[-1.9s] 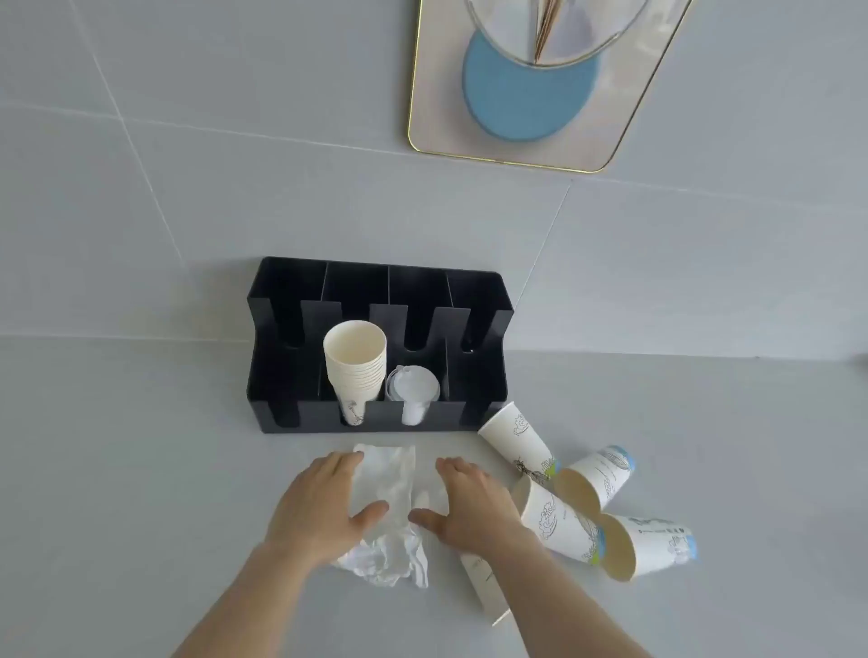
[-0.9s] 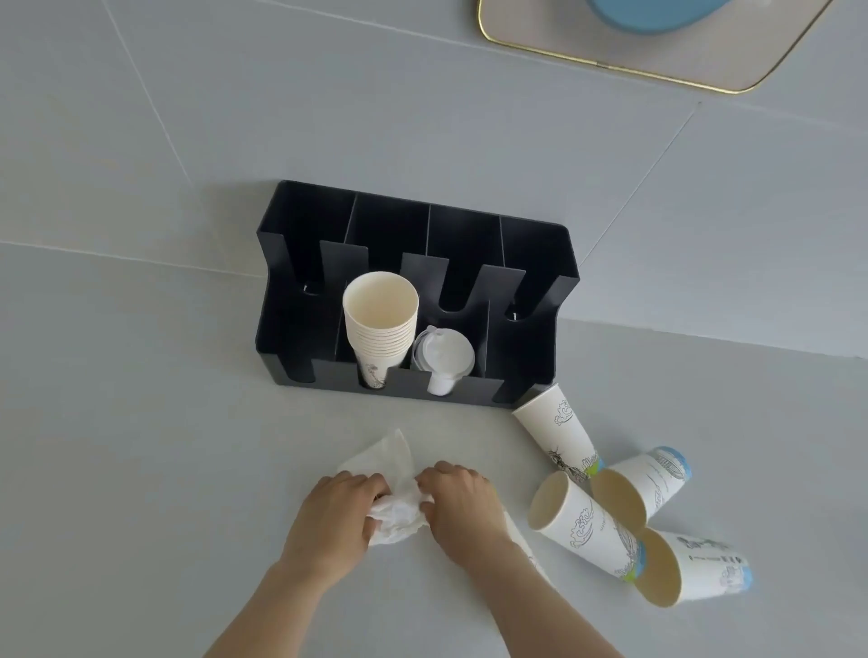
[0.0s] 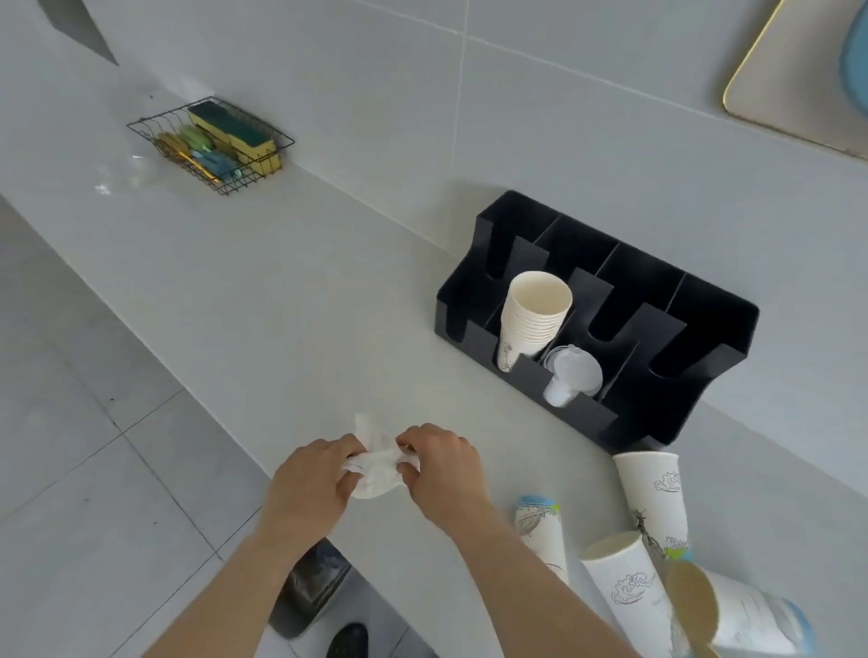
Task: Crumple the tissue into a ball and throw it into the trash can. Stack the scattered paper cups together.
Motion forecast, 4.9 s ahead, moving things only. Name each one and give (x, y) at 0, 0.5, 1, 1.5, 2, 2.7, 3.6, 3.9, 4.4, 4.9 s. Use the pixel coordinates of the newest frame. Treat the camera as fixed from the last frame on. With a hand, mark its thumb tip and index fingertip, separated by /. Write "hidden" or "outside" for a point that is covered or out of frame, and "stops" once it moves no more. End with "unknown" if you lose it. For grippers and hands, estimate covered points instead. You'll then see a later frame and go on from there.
white tissue: (378, 463) (237, 549) (288, 610) (308, 602) (299, 567) (299, 567) (299, 567) hidden hidden hidden
printed white paper cup: (542, 537) (542, 537) (542, 537) (542, 537) (542, 537) (542, 537) (542, 537) (542, 537) (542, 537) (544, 571)
printed white paper cup: (635, 594) (635, 594) (635, 594) (635, 594) (635, 594) (635, 594) (635, 594) (635, 594) (635, 594) (631, 576)
left hand: (357, 467)/(362, 454) (182, 563)/(185, 552) (238, 605)/(239, 595) (263, 589)/(261, 581) (263, 594)/(251, 566) (224, 591)/(213, 558) (265, 468)/(264, 414) (413, 466)/(422, 409) (530, 557)/(585, 506) (476, 621)/(566, 618)
right hand: (401, 459)/(397, 439) (233, 537)/(228, 524) (269, 590)/(272, 575) (287, 580)/(288, 566) (286, 579)/(295, 540) (247, 582)/(266, 539) (316, 477)/(341, 434) (480, 500)/(508, 469) (642, 589)/(677, 556) (618, 584)/(655, 543)

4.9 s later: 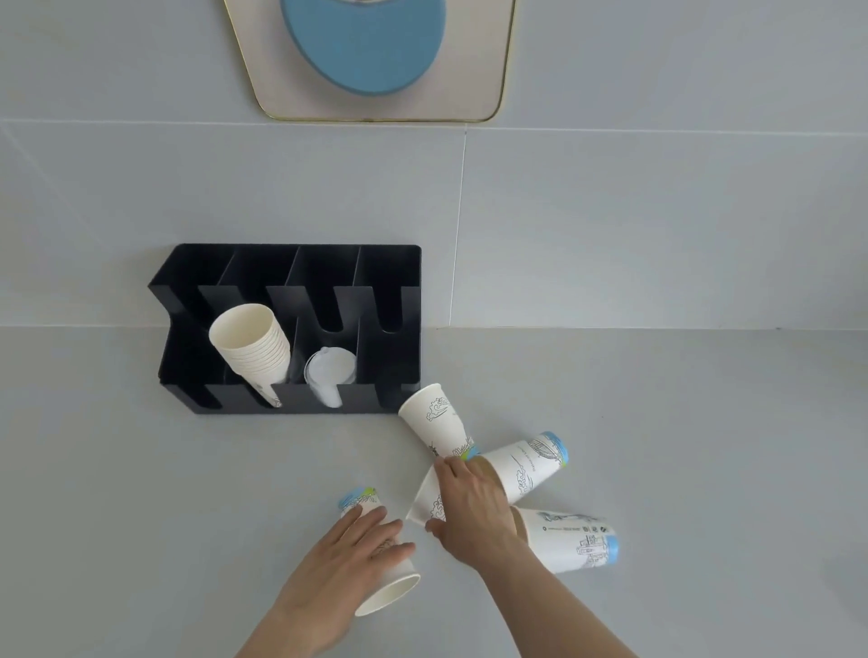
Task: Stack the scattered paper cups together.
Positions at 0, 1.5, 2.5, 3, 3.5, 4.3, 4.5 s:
printed white paper cup: (380, 554) (324, 504) (329, 495) (332, 488) (324, 490) (293, 509) (293, 509)
printed white paper cup: (437, 502) (315, 444) (330, 489) (335, 483) (329, 484) hidden hidden
printed white paper cup: (567, 540) (567, 540) (567, 540) (562, 639) (386, 477) (290, 436) (292, 436)
left hand: (328, 653)/(402, 578) (335, 542)/(316, 461) (341, 538)/(318, 454) (348, 531)/(324, 450) (345, 539)/(315, 442) (331, 490)/(303, 401) (333, 494)/(306, 399)
right hand: (427, 516)/(438, 464) (295, 480)/(358, 387) (538, 493)/(589, 472) (535, 587)/(602, 557) (381, 432)/(414, 399) (317, 471)/(329, 396) (296, 482)/(320, 389)

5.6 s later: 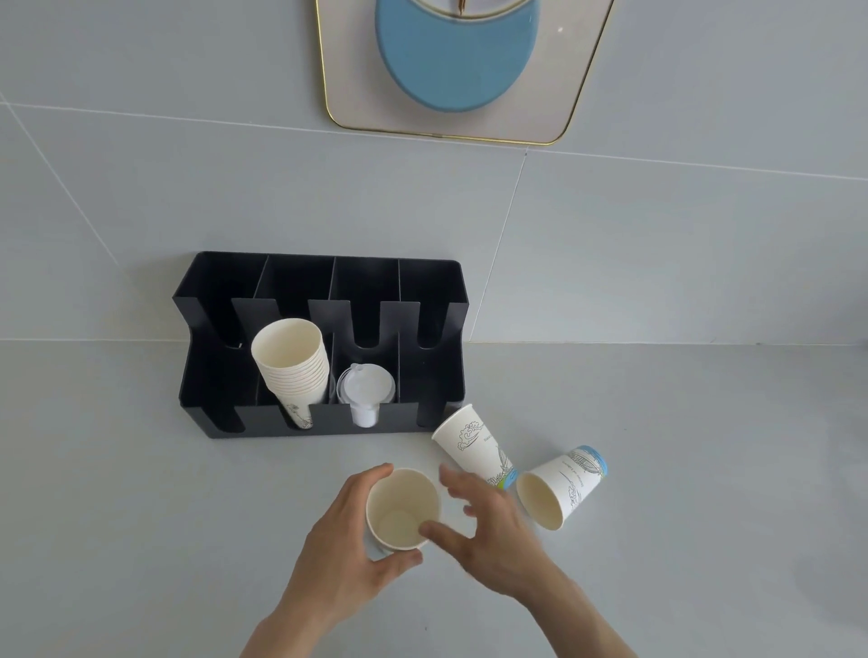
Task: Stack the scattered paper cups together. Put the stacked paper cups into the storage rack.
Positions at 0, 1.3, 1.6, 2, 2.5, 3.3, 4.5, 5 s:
printed white paper cup: (397, 541) (406, 530) (401, 531) (404, 532) (409, 528) (405, 523) (414, 527) (406, 507)
printed white paper cup: (562, 487) (449, 445) (423, 485) (418, 492) (420, 488) (415, 487) hidden hidden
printed white paper cup: (473, 446) (473, 446) (473, 446) (473, 446) (469, 446) (449, 427) (416, 487) (409, 461)
left hand: (425, 563)/(392, 470) (441, 549)/(401, 467) (448, 547)/(395, 453) (443, 544)/(403, 456) (442, 545)/(405, 458) (418, 537)/(404, 441) (381, 491)/(385, 488) (375, 456)/(385, 460)
right hand: (420, 522)/(442, 464) (429, 487)/(461, 396) (410, 530)/(444, 434) (423, 511)/(433, 453) (467, 459)/(495, 420) (443, 473)/(461, 407) (452, 476)/(440, 476) (452, 451)/(440, 466)

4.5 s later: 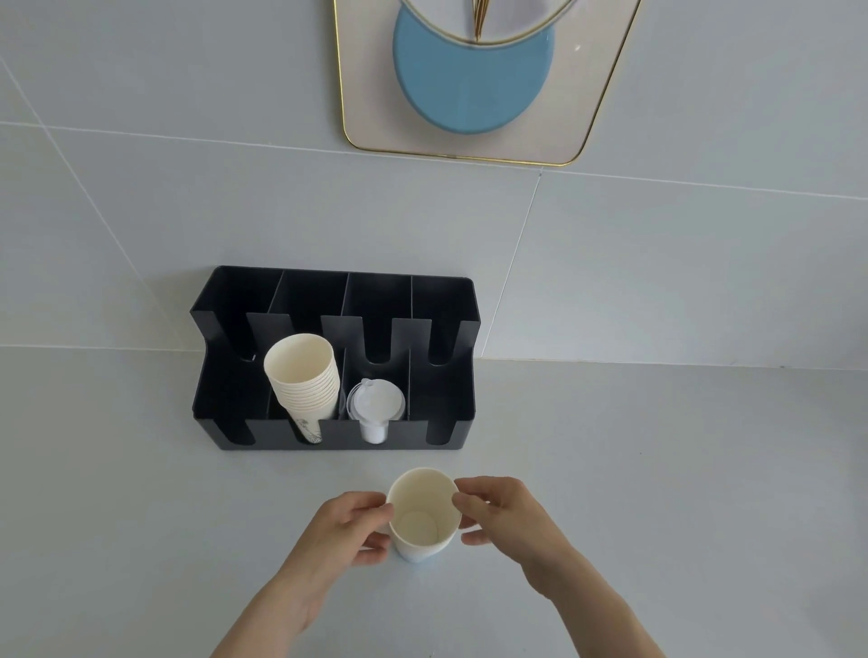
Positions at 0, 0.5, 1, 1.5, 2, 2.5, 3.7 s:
printed white paper cup: (420, 551) (413, 531) (354, 380) (293, 339) hidden hidden hidden
printed white paper cup: (423, 510) (417, 483) (349, 313) (279, 269) (289, 330) (292, 341) (293, 343)
left hand: (388, 512)/(392, 508) (382, 476)/(393, 481) (313, 302)/(322, 312) (244, 256)/(252, 267) (259, 322)/(265, 329) (262, 342)/(264, 335) (251, 329)/(245, 322)
right hand: (461, 499)/(448, 498) (461, 474)/(448, 489) (404, 300)/(390, 320) (328, 257)/(324, 273) (332, 326)/(324, 331) (328, 339)/(326, 338) (344, 340)/(355, 363)

